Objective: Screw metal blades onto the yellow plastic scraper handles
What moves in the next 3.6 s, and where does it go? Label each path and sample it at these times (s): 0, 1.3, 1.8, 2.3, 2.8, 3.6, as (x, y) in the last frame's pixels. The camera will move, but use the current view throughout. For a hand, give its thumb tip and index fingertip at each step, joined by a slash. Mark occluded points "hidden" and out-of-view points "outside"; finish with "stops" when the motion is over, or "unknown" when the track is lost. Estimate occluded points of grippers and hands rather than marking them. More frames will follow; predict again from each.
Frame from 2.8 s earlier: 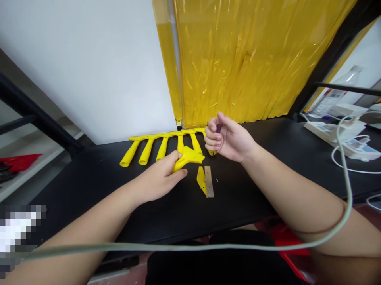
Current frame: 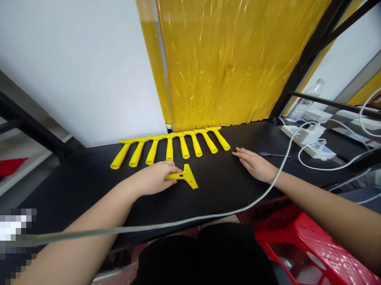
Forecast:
yellow plastic scraper handle: (177, 176) (178, 174) (166, 177) (179, 153) (208, 129) (229, 130)
left hand: (177, 181)/(183, 173) (178, 180)/(183, 172) (182, 162)/(180, 159) (177, 149)/(177, 151) (184, 157)/(181, 151) (185, 162)/(180, 162)
right hand: (241, 159)/(232, 154) (234, 136)/(229, 136) (232, 129)/(232, 128) (189, 166)/(189, 160) (214, 134)/(212, 132) (229, 133)/(232, 131)

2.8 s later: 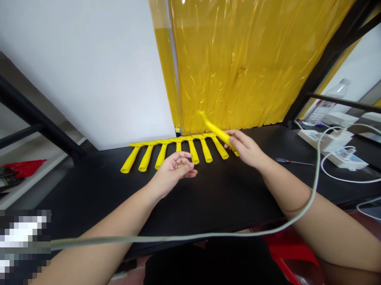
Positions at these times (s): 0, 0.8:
yellow plastic scraper handle: (220, 134) (240, 134)
left hand: (196, 163)/(192, 157) (197, 169)/(191, 168)
right hand: (227, 139)/(224, 136) (240, 137)/(243, 135)

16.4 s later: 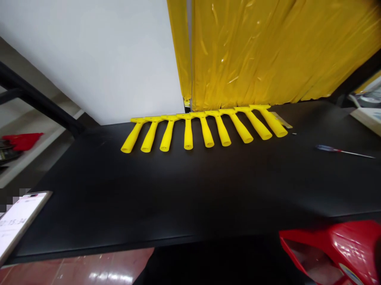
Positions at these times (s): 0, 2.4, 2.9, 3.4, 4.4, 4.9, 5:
yellow scraper with blade: (256, 123) (255, 122) (250, 119) (247, 110) (202, 153) (202, 166) (202, 167)
small screwdriver: (341, 151) (341, 151) (341, 151) (341, 151) (331, 146) outside outside

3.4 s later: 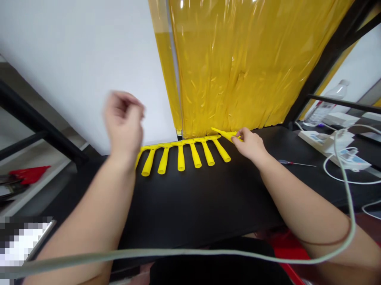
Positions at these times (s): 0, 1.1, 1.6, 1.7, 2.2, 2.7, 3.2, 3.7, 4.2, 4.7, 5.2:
yellow scraper with blade: (228, 135) (195, 174) (196, 186) (196, 187) (199, 188) stops
small screwdriver: (293, 163) (288, 160) (293, 152) (295, 140) (223, 139) (208, 162) (206, 163) (205, 165) stops
left hand: (145, 107)/(144, 103) (186, 184)/(195, 175) (190, 195)/(196, 187) (190, 195)/(197, 187) (194, 197)/(200, 189) (201, 192)/(195, 188) (201, 191)/(196, 189) (201, 192)/(199, 188) stops
right hand: (233, 137)/(236, 137) (280, 162)/(277, 159) (296, 146)/(301, 139) (315, 133)/(316, 127) (236, 95)/(229, 123) (209, 141)/(208, 151) (206, 146)/(206, 152) (204, 147)/(205, 152) (200, 165)/(206, 160) (203, 162)/(207, 155) (204, 160)/(208, 154)

